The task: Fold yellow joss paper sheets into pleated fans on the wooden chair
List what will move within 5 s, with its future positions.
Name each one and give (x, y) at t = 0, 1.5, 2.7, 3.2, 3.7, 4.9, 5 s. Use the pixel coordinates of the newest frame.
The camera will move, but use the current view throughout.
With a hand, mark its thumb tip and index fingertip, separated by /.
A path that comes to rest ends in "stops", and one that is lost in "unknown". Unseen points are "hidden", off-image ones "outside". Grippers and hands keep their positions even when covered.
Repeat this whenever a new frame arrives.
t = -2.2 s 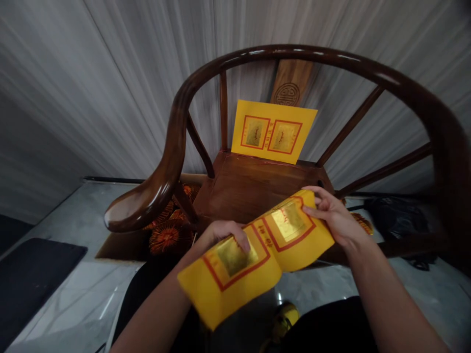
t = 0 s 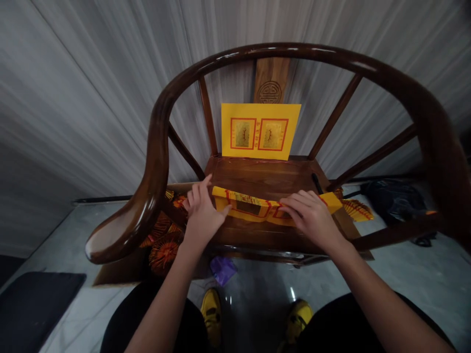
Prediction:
stack of folded yellow joss paper: (271, 208) (269, 201) (265, 202) (265, 213) (263, 221) stops
left hand: (233, 204)/(220, 180) (238, 213)/(230, 204) (234, 212)/(225, 203) (226, 214)/(224, 220) (212, 232)/(232, 233) (270, 228)/(270, 209) (269, 227)/(270, 208)
right hand: (281, 207)/(278, 205) (305, 210)/(307, 202) (299, 210)/(306, 201) (311, 211)/(309, 212) (321, 226)/(300, 222) (282, 219)/(283, 211) (282, 220)/(280, 212)

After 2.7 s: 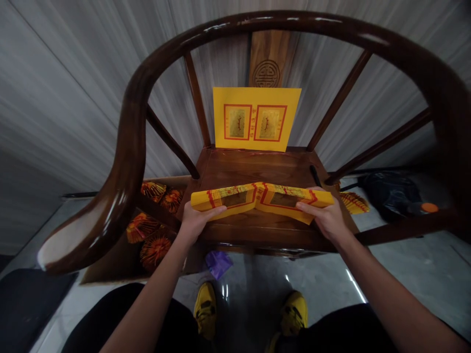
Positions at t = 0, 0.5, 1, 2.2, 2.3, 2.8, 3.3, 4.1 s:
stack of folded yellow joss paper: (260, 196) (260, 208) (258, 217) (258, 217) (258, 217) (259, 217) (259, 223) (258, 230)
left hand: (227, 208)/(217, 198) (217, 210)/(215, 216) (202, 229)/(224, 230) (265, 224)/(266, 204) (264, 223)/(265, 203) (268, 235)/(264, 202) (269, 244)/(267, 211) (250, 241)/(265, 221)
right hand: (297, 205)/(304, 195) (309, 206)/(306, 207) (318, 221)/(297, 217) (278, 215)/(279, 206) (278, 215)/(276, 207) (277, 213)/(282, 197) (275, 223)/(274, 207) (275, 252)/(264, 219)

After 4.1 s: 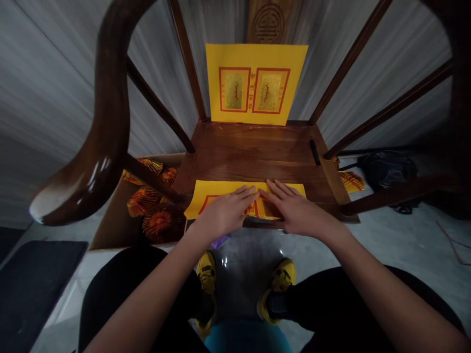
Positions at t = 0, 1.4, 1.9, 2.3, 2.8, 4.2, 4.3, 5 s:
stack of folded yellow joss paper: (252, 201) (263, 177) (264, 175) (261, 179) (259, 178) (257, 177) (255, 171) (257, 173)
left hand: (243, 210)/(259, 193) (228, 186)/(218, 180) (225, 183)/(219, 182) (221, 188)/(215, 186) (221, 188)/(217, 186) (216, 178)/(208, 176) (220, 179)/(212, 175) (207, 177)/(213, 176)
right hand: (268, 220)/(259, 191) (300, 179)/(308, 175) (300, 174)/(313, 171) (300, 176)/(315, 175) (290, 173)/(293, 163) (301, 170)/(316, 172) (298, 172)/(316, 173) (302, 172)/(302, 171)

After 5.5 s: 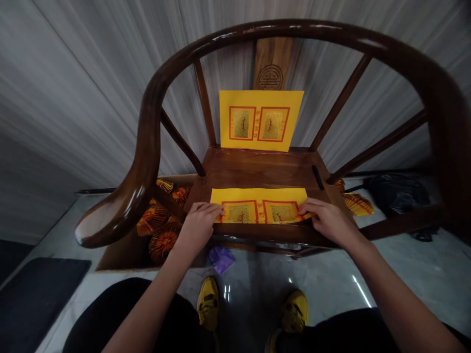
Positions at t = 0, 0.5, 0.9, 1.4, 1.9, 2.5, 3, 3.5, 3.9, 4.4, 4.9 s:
stack of folded yellow joss paper: (261, 207) (260, 205) (260, 206) (262, 205) (262, 215) (260, 223) (266, 210) (267, 202) (270, 199) (269, 217) (268, 199)
left hand: (208, 220)/(226, 213) (251, 209)/(242, 205) (246, 210)/(238, 203) (258, 211)/(251, 190) (254, 220)/(250, 200) (233, 233)/(251, 212) (235, 212)/(236, 213) (227, 208)/(237, 205) (238, 205)/(244, 204) (237, 222)/(235, 223) (224, 182)/(220, 177)
right hand: (318, 217)/(299, 215) (258, 206)/(269, 195) (269, 207)/(279, 190) (270, 205)/(280, 192) (280, 211)/(287, 196) (291, 236)/(280, 219) (296, 210)/(300, 213) (311, 200)/(309, 202) (277, 198)/(278, 198) (299, 199)/(301, 202) (303, 188)/(303, 193)

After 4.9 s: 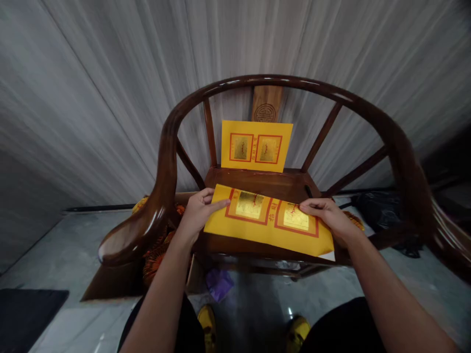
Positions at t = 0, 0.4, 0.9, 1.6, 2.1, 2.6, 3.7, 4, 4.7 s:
stack of folded yellow joss paper: (270, 219) (259, 207) (247, 218) (244, 225) (237, 219) (239, 216) (234, 216) (236, 216) (243, 216)
thin red string: hidden hidden hidden (259, 163) (298, 122) (281, 147) (261, 140) (247, 124) (251, 253)
left hand: (232, 203)/(226, 198) (229, 205)/(223, 194) (238, 217)/(234, 208) (234, 222)/(233, 216) (230, 215)/(226, 206) (232, 215)/(228, 207) (228, 214)/(225, 207) unknown
right hand: (299, 208)/(300, 212) (284, 203)/(284, 204) (269, 203)/(274, 211) (259, 160)/(259, 161) (296, 70)/(302, 76) (283, 145)/(282, 146) (257, 124)/(263, 124) (264, 115)/(268, 115) (260, 217)/(262, 215)

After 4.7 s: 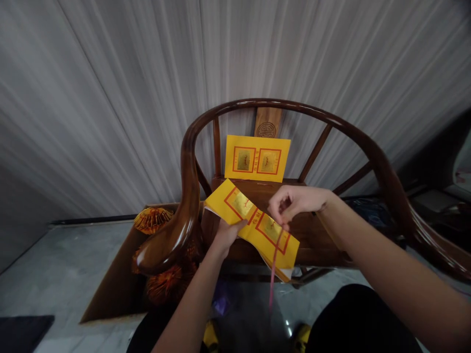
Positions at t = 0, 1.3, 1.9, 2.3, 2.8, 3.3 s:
stack of folded yellow joss paper: (254, 224) (259, 238) (263, 230) (264, 230) (264, 224) (271, 222)
thin red string: (275, 255) (248, 248) (253, 240) (258, 234) (261, 224) (270, 221)
left hand: (251, 219)/(242, 210) (260, 237)/(255, 221) (261, 235)/(254, 217) (259, 236)/(253, 218) (260, 230)/(252, 212) (269, 231)/(257, 214)
right hand: (281, 223)/(280, 222) (258, 232)/(259, 235) (271, 219)/(273, 220) (272, 217)/(273, 222) (278, 211)/(279, 217) (280, 205)/(280, 213)

